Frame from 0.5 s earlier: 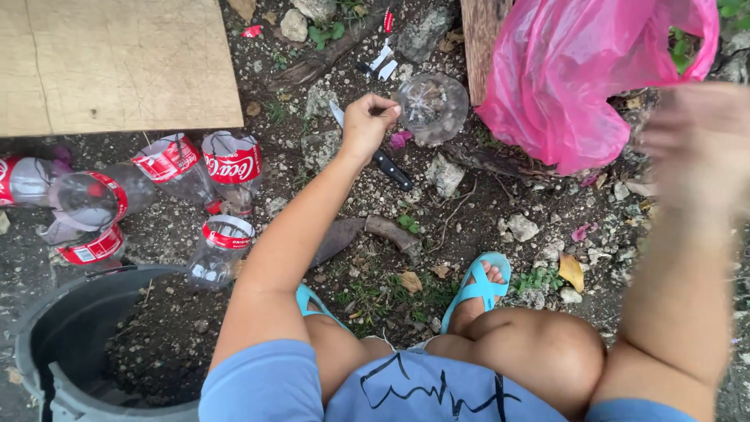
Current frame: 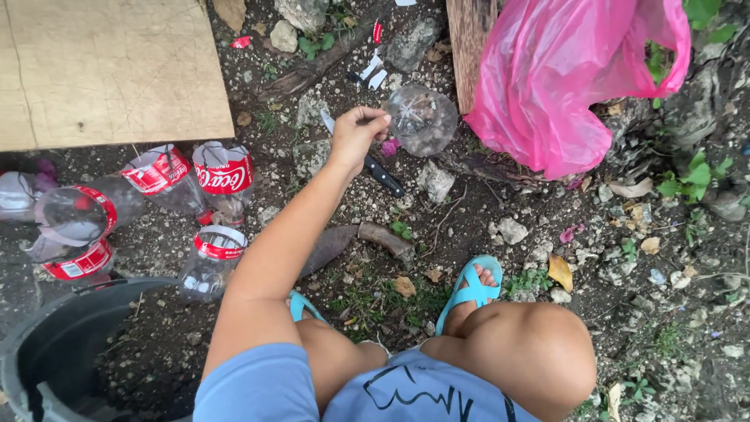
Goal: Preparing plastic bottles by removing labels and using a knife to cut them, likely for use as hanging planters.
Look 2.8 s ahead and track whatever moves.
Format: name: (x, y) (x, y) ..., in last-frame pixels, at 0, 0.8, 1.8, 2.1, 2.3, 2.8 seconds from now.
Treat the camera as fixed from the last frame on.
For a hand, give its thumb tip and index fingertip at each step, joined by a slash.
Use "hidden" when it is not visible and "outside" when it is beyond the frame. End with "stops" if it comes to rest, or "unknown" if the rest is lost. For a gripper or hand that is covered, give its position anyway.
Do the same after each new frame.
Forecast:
clear cut plastic bottle piece: (421, 120) (377, 83) (353, 85) (355, 85) (353, 86) (359, 79)
left hand: (387, 116)/(385, 115) (362, 121)/(361, 118) (361, 145)/(360, 139) (348, 124)/(352, 112) (336, 86)/(329, 80) (362, 88)/(356, 88)
right hand: (708, 271)/(696, 255) (387, 123)/(390, 114) (363, 132)/(360, 119) (359, 142)/(355, 134) (355, 146)/(351, 139) (360, 131)/(362, 123)

